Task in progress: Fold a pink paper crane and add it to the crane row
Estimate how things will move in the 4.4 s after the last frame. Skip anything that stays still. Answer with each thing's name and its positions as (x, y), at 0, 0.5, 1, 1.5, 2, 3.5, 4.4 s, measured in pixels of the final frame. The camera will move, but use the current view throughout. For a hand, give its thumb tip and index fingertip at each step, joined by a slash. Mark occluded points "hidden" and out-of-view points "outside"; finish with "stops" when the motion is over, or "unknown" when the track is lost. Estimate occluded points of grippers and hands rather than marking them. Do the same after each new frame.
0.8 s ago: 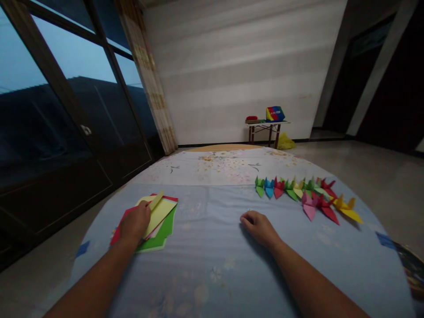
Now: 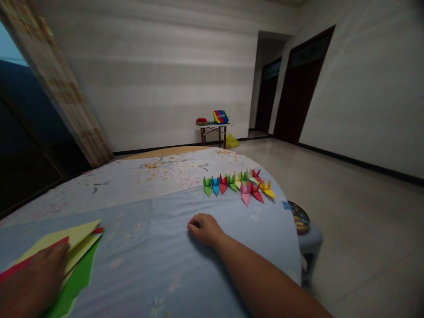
stack of colored paper sheets: (9, 294) (14, 287) (2, 298) (1, 294) (7, 293) (10, 288) outside

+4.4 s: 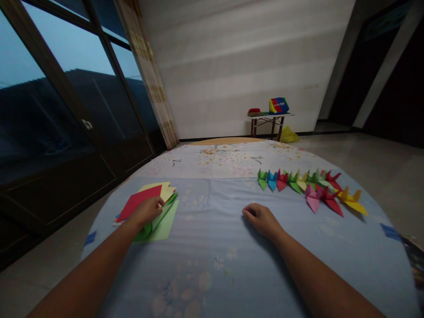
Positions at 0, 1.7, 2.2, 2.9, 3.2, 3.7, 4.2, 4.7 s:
light green paper sheet: (161, 227) (159, 224) (180, 210) (241, 213) (247, 214) (246, 212) (245, 212) (244, 217)
stack of colored paper sheets: (144, 206) (143, 202) (154, 200) stops
left hand: (160, 209)/(164, 206) (169, 205)/(164, 211) (192, 199)/(191, 200) (253, 239)/(260, 240) (253, 240)/(256, 239) (239, 215)/(239, 213) (232, 213)/(225, 195) (232, 220)/(231, 213)
right hand: (246, 212)/(244, 216) (245, 210)/(242, 212) (248, 208)/(246, 212) (257, 200)/(255, 200) (254, 202)/(252, 201) (264, 220)/(258, 215) (263, 216)/(260, 202) (262, 219)/(261, 203)

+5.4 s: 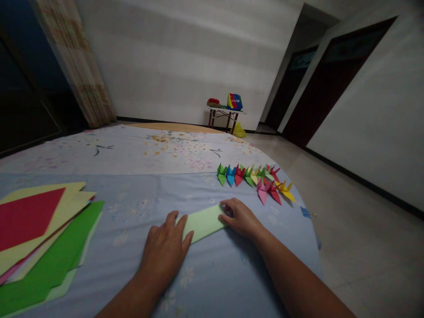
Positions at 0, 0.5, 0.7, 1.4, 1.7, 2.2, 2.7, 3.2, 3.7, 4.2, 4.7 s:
left hand: (189, 232)/(187, 217) (188, 229)/(183, 216) (188, 225)/(185, 222) (187, 222)/(183, 223) (187, 222)/(183, 224) (187, 222)/(181, 224) (187, 221)/(181, 224) (188, 221)/(181, 223) (187, 221)/(182, 223) (180, 223)/(182, 210) (186, 233)/(186, 227)

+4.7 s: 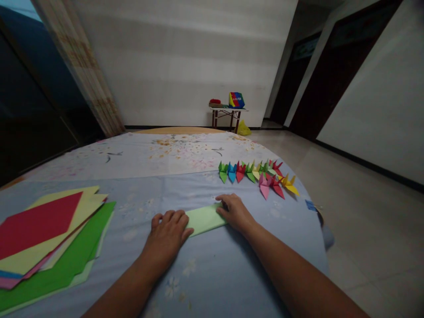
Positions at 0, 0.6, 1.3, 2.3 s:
light green paper sheet: (203, 220) (202, 218) (197, 224) (191, 227)
left hand: (189, 228)/(189, 223) (189, 229)/(189, 223) (191, 230)/(189, 225) (189, 245)/(182, 221)
right hand: (220, 210)/(216, 199) (198, 264)/(195, 233) (204, 223)/(205, 225) (205, 227)/(205, 227)

